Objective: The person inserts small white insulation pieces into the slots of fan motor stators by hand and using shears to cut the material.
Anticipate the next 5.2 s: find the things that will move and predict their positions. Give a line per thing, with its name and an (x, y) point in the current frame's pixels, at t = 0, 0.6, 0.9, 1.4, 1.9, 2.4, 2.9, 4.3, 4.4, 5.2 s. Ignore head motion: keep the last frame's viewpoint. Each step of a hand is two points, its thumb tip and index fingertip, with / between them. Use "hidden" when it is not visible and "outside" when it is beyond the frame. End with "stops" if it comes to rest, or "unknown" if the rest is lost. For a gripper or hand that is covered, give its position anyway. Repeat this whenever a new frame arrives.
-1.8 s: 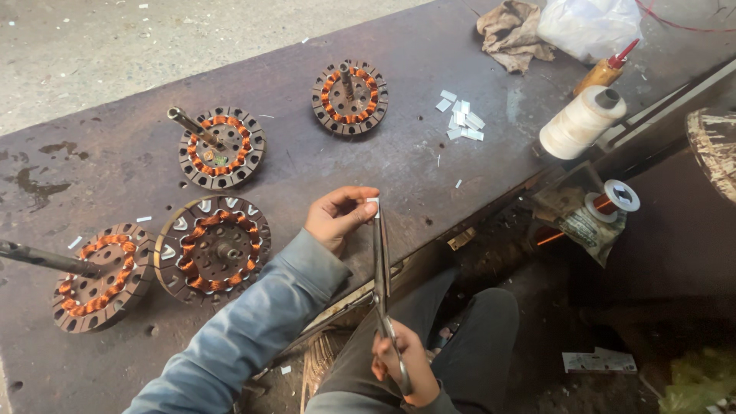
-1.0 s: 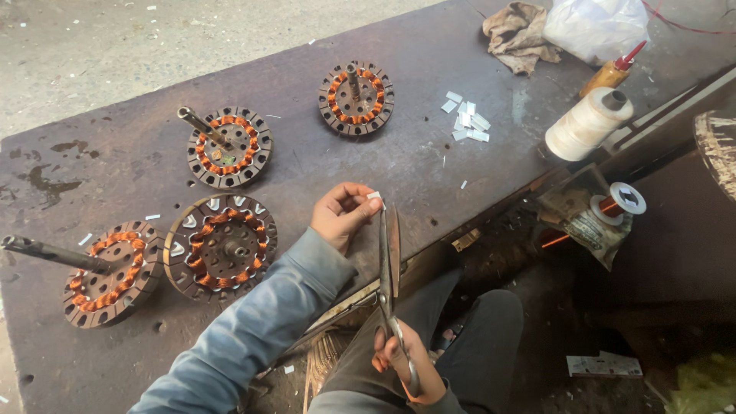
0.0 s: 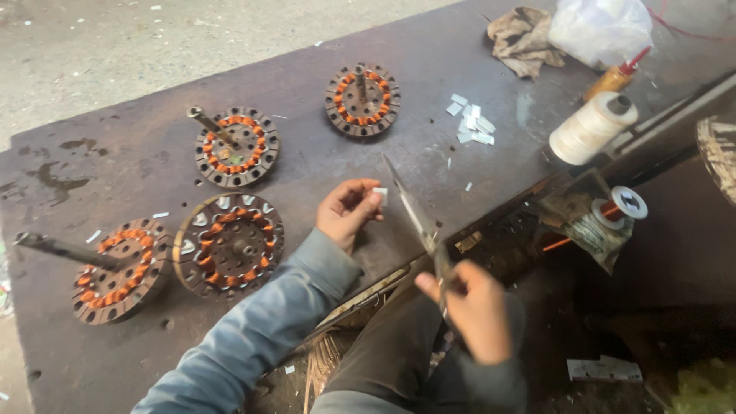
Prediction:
large metal shears: (432, 241) (390, 190) (390, 190) (390, 190) (390, 190) (390, 190) (390, 190) (390, 190) (390, 190) (405, 203)
small white insulation piece: (379, 195) (395, 194) (401, 194) (404, 197) (315, 227) (182, 272) (201, 261) (186, 245) (184, 245) (186, 279)
left hand: (374, 197)/(374, 187) (380, 198)/(381, 189) (388, 199)/(390, 190) (396, 203)/(394, 199) (310, 285)/(299, 284) (193, 302)/(164, 277) (204, 302)/(179, 275) (188, 281)/(180, 274) (189, 281)/(181, 274) (194, 295)/(163, 286)
right hand: (421, 283)/(441, 291) (397, 205)/(394, 197) (396, 209)/(396, 195) (401, 198)/(397, 194) (312, 307)/(304, 280) (150, 296)/(140, 289) (161, 294)/(155, 272) (168, 277)/(141, 255) (172, 279)/(138, 250) (389, 246)/(391, 222)

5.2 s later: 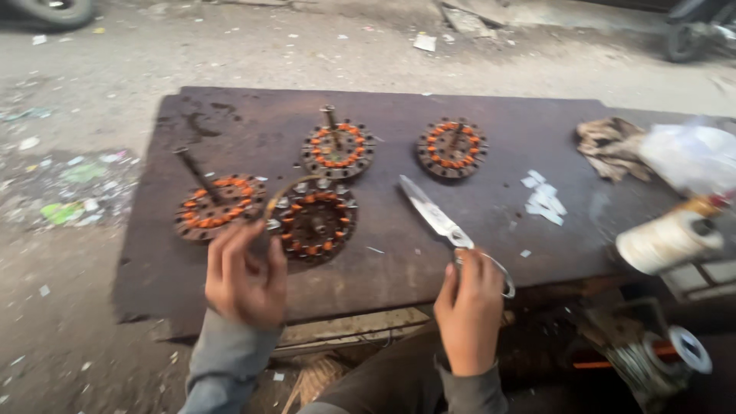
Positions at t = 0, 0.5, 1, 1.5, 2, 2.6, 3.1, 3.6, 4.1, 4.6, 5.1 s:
large metal shears: (462, 241) (456, 247) (439, 321) (418, 338) (431, 331) (427, 331) (427, 331) (427, 338) (525, 294) (538, 282) (560, 314)
small white insulation piece: hidden hidden hidden (458, 248) (457, 259) (454, 267) (467, 261) (472, 257) (473, 268) (478, 279) (478, 283)
left hand: (285, 240)/(271, 221) (542, 220)/(546, 213) (550, 206)/(554, 203) (460, 253)/(465, 244) (458, 265)/(458, 259) (456, 274)/(452, 268) (466, 265)/(468, 258) (462, 261)/(468, 253) (464, 265)/(469, 263) (465, 281)/(465, 277) (469, 277)/(469, 273)
right hand: (448, 265)/(457, 245) (483, 301)/(493, 274) (429, 346)/(440, 357) (396, 370)/(403, 372) (402, 342)/(420, 359) (408, 344)/(422, 353) (411, 341)/(414, 341) (410, 343)/(411, 353) (482, 299)/(494, 296) (481, 288)/(502, 287) (483, 294)/(505, 304)

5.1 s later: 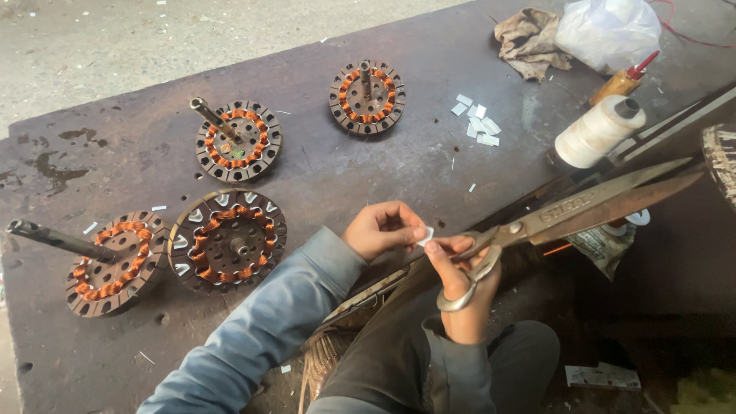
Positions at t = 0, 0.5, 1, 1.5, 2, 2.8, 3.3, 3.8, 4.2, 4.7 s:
large metal shears: (514, 230) (410, 297) (398, 301) (400, 292) (395, 297) (395, 294) (400, 288) (407, 288) (425, 244) (392, 180)
small white insulation piece: (425, 236) (394, 211) (388, 202) (397, 213) (382, 187) (389, 197) (394, 200) (397, 199) (375, 181) (399, 187)
left hand: (416, 232)/(416, 226) (387, 202)/(390, 193) (381, 194)/(384, 187) (393, 206)/(397, 195) (379, 189)/(387, 178) (386, 192)/(392, 181) (389, 205)/(395, 190) (392, 203)/(398, 189) (372, 180)/(374, 170) (391, 190)/(394, 178)
right hand: (431, 248)/(455, 250) (409, 336)/(396, 339) (395, 338)/(386, 346) (408, 328)/(398, 344) (411, 340)/(392, 334) (396, 340)/(392, 347) (400, 325)/(396, 338) (403, 324)/(403, 338) (416, 285)/(438, 292) (407, 200)/(412, 190)

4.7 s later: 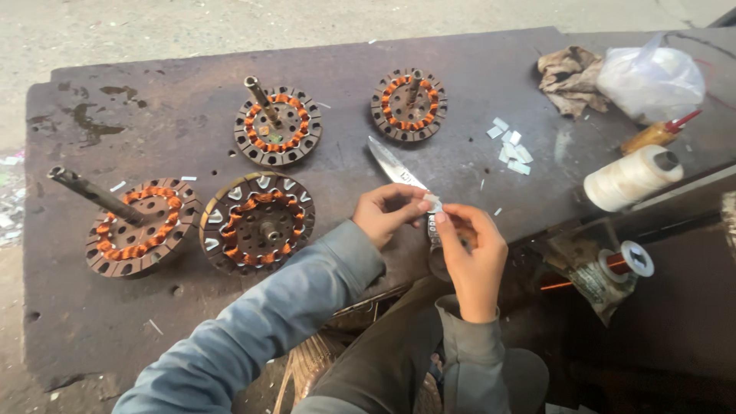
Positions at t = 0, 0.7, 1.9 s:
left hand: (421, 204)/(425, 193) (419, 214)/(421, 210) (220, 279)/(198, 240)
right hand: (441, 218)/(448, 209) (430, 214)/(429, 210) (198, 296)/(177, 282)

